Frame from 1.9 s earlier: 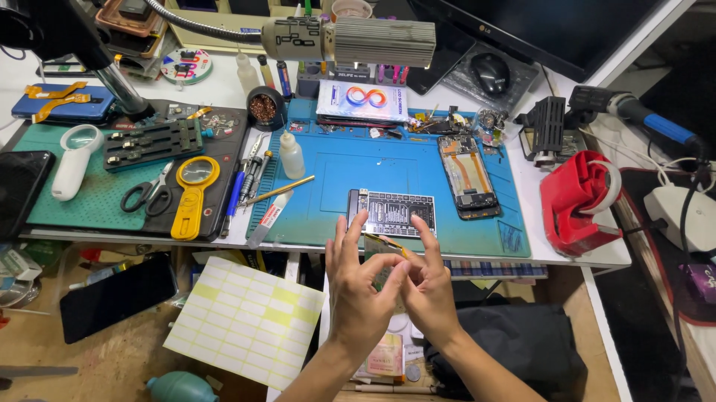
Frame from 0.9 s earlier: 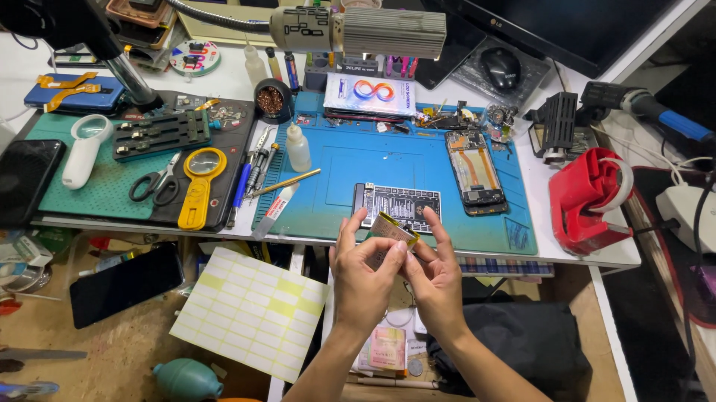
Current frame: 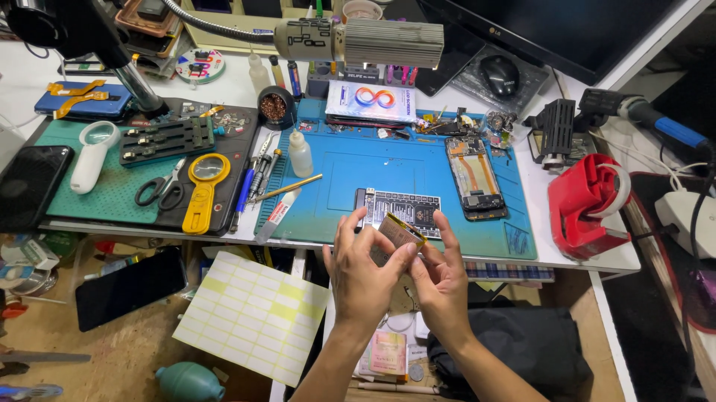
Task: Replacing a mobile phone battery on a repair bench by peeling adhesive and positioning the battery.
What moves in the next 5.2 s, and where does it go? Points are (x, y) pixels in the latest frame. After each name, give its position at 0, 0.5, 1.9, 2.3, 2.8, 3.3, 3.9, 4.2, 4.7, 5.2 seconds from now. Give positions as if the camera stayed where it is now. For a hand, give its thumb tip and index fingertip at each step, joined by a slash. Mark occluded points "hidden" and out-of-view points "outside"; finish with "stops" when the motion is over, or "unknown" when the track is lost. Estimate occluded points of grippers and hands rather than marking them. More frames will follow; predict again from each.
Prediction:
silver phone battery with yellow tape: (399, 237) (397, 243) (397, 259) (401, 253) (408, 251) (407, 249) (411, 248) stops
left hand: (412, 249)/(388, 258) (414, 250)/(359, 191) (389, 243)/(395, 239) (391, 233)/(391, 211) (411, 228)/(411, 222) (406, 225)/(407, 224) (403, 219)/(405, 223) (399, 216)/(403, 219) (400, 217)/(404, 219) (419, 225)/(416, 227)
right hand: (412, 258)/(438, 214) (424, 255)/(448, 210) (412, 256)/(442, 199) (410, 249)/(411, 222) (407, 248)/(415, 218) (408, 250)/(417, 217) (413, 249)/(415, 220) (432, 242)/(415, 222) (441, 232)/(418, 232) (444, 230)/(419, 231)

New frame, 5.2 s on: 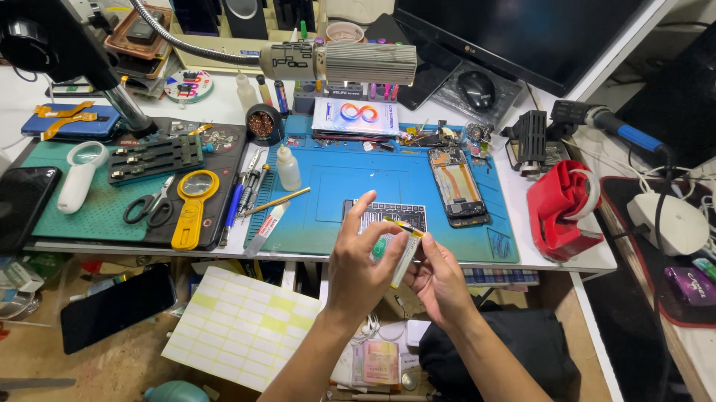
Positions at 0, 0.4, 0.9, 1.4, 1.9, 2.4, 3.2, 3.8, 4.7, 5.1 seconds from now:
silver phone battery with yellow tape: (397, 251) (402, 240) (409, 230) (415, 227) (411, 227) (415, 229) (429, 238) (413, 243) (405, 245) (402, 248)
left hand: (402, 232)/(400, 234) (419, 232)/(412, 234) (425, 234)/(423, 242) (432, 237)/(426, 245) (434, 234)/(380, 189) (431, 234)/(376, 184) (435, 213)/(432, 213) (419, 203)/(421, 209) (406, 202)/(408, 210) (394, 203)/(401, 209)
right hand: (428, 236)/(405, 239) (433, 234)/(405, 227) (446, 238)/(419, 223) (446, 239)/(429, 214) (442, 240)/(432, 217) (442, 237)/(438, 228) (433, 233)/(432, 212) (435, 241)/(431, 217) (427, 244)/(420, 222) (426, 243)/(418, 222)

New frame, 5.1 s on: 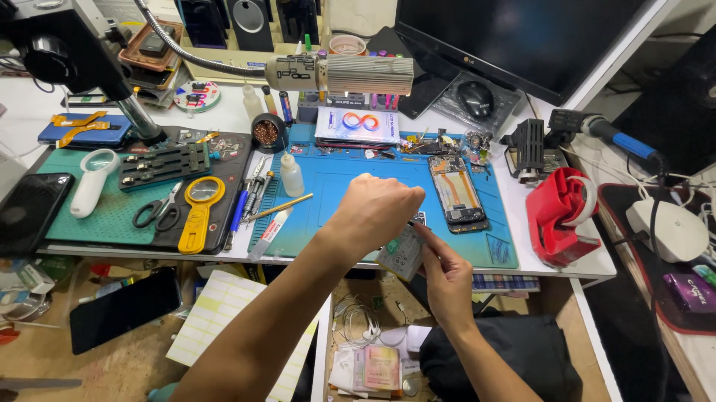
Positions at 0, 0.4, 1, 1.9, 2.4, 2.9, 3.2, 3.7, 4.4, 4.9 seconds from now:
silver phone battery with yellow tape: (402, 252) (401, 253) (402, 252) (400, 254) (398, 245) (400, 267) (401, 264) (403, 271) (403, 275) (390, 262)
left hand: (394, 208)/(400, 214) (406, 209)/(405, 208) (402, 229)/(400, 218) (397, 212)/(385, 226) (387, 237)/(385, 238) (384, 267)/(381, 259) (381, 250)/(379, 255) (376, 259)/(383, 267) (385, 265)/(386, 268) (367, 245)/(367, 255)
right hand: (425, 248)/(417, 227) (425, 247)/(416, 224) (425, 249)/(418, 227) (419, 250)/(414, 228) (421, 264)/(406, 251) (397, 284)/(391, 273) (404, 277)/(393, 268) (403, 287)/(394, 274) (388, 286)/(389, 279) (412, 277)/(389, 263)

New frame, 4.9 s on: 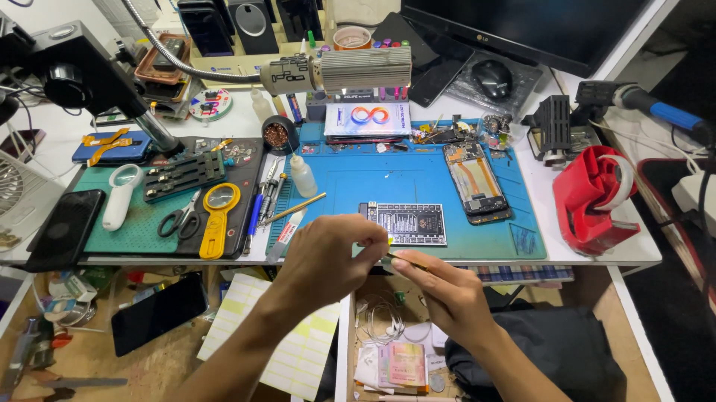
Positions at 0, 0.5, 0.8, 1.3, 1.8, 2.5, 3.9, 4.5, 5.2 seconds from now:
left hand: (375, 246)/(376, 256) (392, 234)/(388, 241) (388, 239)/(388, 244) (387, 233)/(385, 239) (383, 232)/(382, 238) (378, 230)/(377, 236) (377, 240)/(386, 239) (372, 234)/(376, 220) (371, 235)/(374, 247)
right hand: (424, 276)/(399, 264) (423, 268)/(405, 252) (422, 270)/(401, 256) (425, 269)/(405, 256) (425, 270)/(406, 255) (425, 268)/(408, 252) (429, 272)/(411, 259) (430, 265)/(415, 247) (433, 262)/(419, 244)

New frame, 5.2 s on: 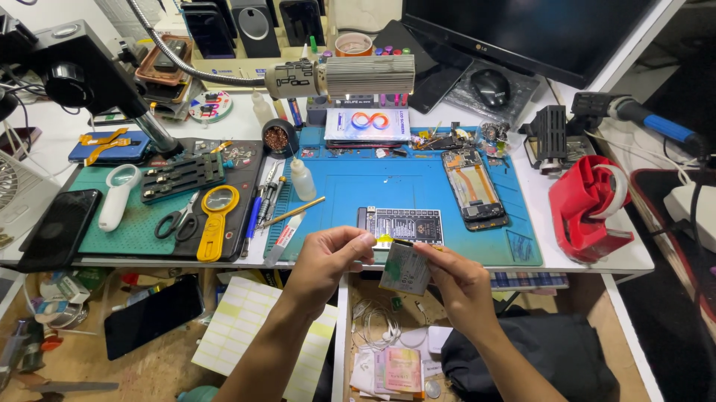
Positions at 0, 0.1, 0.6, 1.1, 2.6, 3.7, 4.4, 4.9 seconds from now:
silver phone battery with yellow tape: (405, 268) (405, 267) (408, 263) (413, 259) (424, 260) (438, 271) (426, 294) (425, 285)
left hand: (372, 237)/(374, 249) (374, 238)/(376, 247) (381, 244)/(385, 237) (389, 235)/(393, 229) (408, 259)/(418, 249) (370, 244)/(380, 233) (409, 276)/(413, 278) (421, 272)/(418, 256)
right hand: (431, 265)/(418, 247) (431, 265)/(420, 246) (434, 263)/(421, 243) (437, 259)/(424, 239) (449, 258)/(437, 209) (434, 271)/(427, 258) (419, 295)/(404, 290) (415, 286)/(408, 285)

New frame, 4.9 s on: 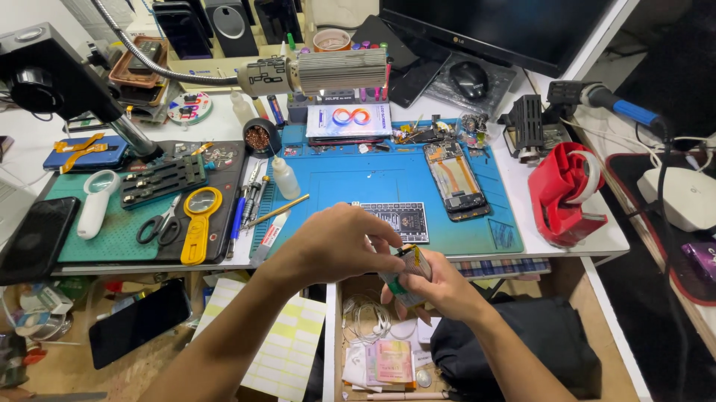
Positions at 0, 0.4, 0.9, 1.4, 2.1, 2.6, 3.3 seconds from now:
silver phone battery with yellow tape: (408, 277) (409, 272) (414, 270) (416, 268) (416, 268) (417, 264) (412, 260)
left hand: (401, 265)/(400, 249) (395, 255)/(401, 246) (388, 245)/(394, 249) (396, 241)/(398, 248) (399, 250)/(397, 256) (402, 246)/(402, 248) (344, 248)/(338, 226)
right hand: (399, 279)/(393, 278) (397, 272)/(387, 271) (392, 268)/(390, 270) (397, 264)/(395, 269) (392, 268)/(399, 281) (392, 266)/(395, 273) (405, 256)/(388, 260)

